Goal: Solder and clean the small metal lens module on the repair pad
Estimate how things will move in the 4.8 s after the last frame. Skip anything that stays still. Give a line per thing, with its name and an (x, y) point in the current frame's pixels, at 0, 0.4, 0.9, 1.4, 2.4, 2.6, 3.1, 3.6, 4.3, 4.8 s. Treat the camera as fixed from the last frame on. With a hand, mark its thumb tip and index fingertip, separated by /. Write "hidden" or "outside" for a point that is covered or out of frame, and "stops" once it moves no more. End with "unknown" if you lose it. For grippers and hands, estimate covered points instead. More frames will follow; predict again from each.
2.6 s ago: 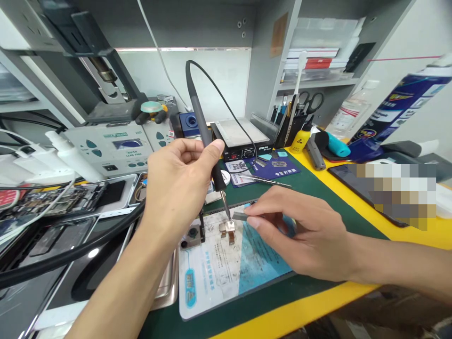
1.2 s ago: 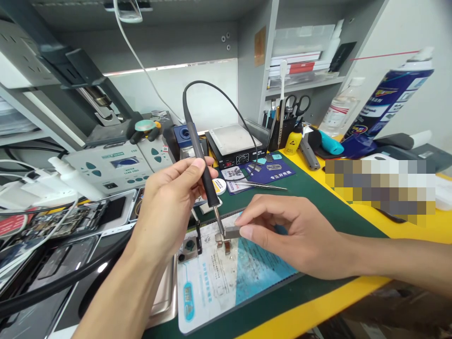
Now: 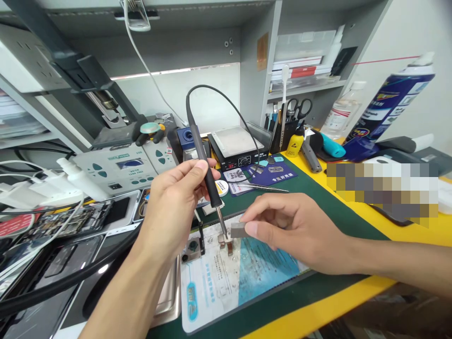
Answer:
black soldering iron: (207, 174) (206, 174) (201, 172) (203, 173) (203, 171) (203, 170) (201, 170) (194, 104) (179, 99) (183, 119)
small flat metal blade: (239, 230) (248, 215) (241, 225) (232, 225) (232, 226) (232, 225) (248, 207) (281, 191) (290, 195) (288, 194)
left hand: (214, 160)/(218, 163) (214, 158)/(216, 162) (208, 159)/(210, 162) (212, 164)/(213, 179) (211, 164)/(215, 179) (211, 164)/(215, 178) (207, 161)/(209, 166) (204, 120)/(197, 122) (195, 119)/(185, 112) (199, 128)/(191, 121)
right hand: (246, 228)/(245, 229) (253, 214)/(253, 214) (247, 223)/(244, 228) (241, 223)/(244, 229) (242, 223)/(242, 231) (241, 223)/(243, 231) (252, 204)/(259, 209) (287, 190)/(299, 194) (296, 196)/(309, 198) (295, 195)/(307, 196)

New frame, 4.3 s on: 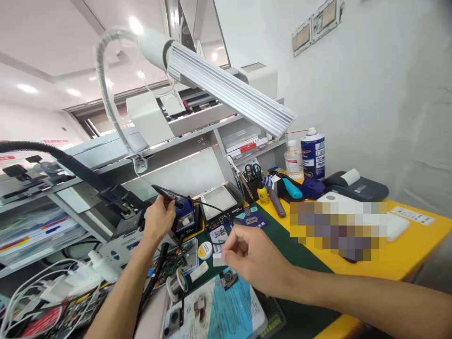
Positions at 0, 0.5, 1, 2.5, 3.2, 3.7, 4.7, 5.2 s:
black soldering iron: (165, 194) (171, 202) (180, 207) (177, 211) stops
small flat metal blade: (219, 259) (218, 258) (218, 252) (205, 274) (208, 273) (208, 275) (209, 297) (209, 308)
left hand: (178, 200)/(173, 197) (184, 203)/(179, 199) (185, 204)/(179, 200) (205, 280)/(205, 292) (208, 279)/(204, 294) (207, 279)/(205, 296) (202, 295)/(201, 316) (204, 313)/(197, 332)
right hand: (226, 258)/(229, 259) (226, 257)/(229, 258) (224, 251)/(228, 251) (208, 275)/(219, 270) (212, 271)/(220, 269) (211, 271)/(218, 269) (226, 303)/(205, 304) (221, 312)/(212, 304)

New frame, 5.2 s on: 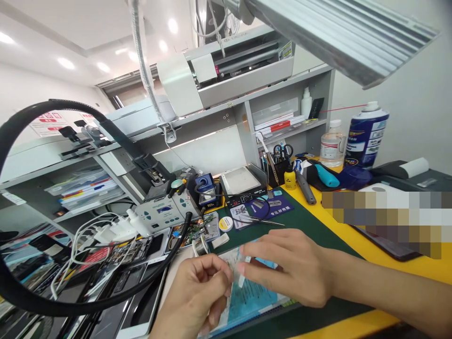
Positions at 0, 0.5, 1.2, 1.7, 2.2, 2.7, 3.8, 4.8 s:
small flat metal blade: (244, 272) (246, 254) (239, 242) (236, 243) (236, 244) (237, 243) (245, 215) (245, 215)
left hand: (235, 275)/(228, 289) (220, 252)/(216, 276) (218, 252)/(218, 265) (214, 261)/(216, 283) (216, 270)/(216, 295) (215, 272)/(217, 294) (237, 265)/(250, 284) unknown
right hand: (258, 278)/(244, 270) (268, 261)/(248, 250) (251, 241)/(242, 245) (250, 242)/(241, 246) (250, 241)/(241, 245) (250, 241)/(242, 245) (245, 223)/(248, 221) (243, 223)/(249, 221)

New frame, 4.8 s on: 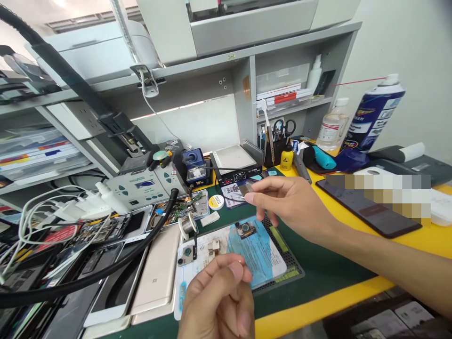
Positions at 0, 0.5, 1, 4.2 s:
right hand: (243, 200)/(248, 198) (245, 202)/(250, 199) (245, 198)/(248, 197) (256, 190)/(254, 184)

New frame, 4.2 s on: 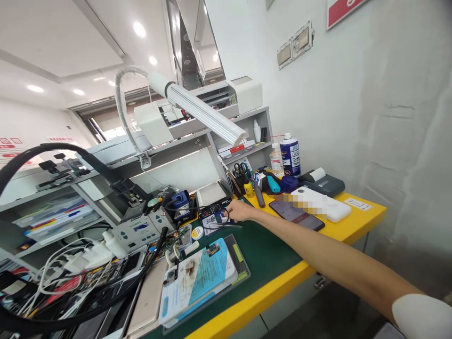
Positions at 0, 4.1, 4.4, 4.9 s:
black soldering iron: (177, 201) (218, 227) stops
right hand: (224, 217)/(224, 212) (204, 235)/(206, 238) (202, 233)/(209, 237) (201, 232)/(208, 237)

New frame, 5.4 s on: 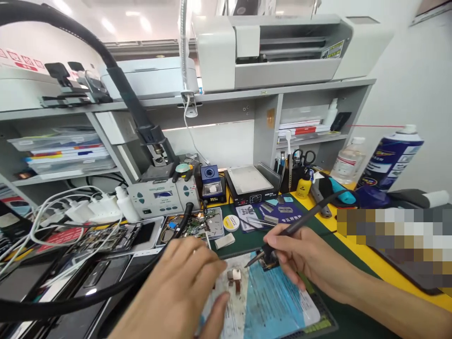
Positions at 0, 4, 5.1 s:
black soldering iron: (288, 232) (296, 222) (278, 257)
right hand: (266, 235)/(272, 246) (275, 224)/(278, 232) (242, 254)/(249, 258)

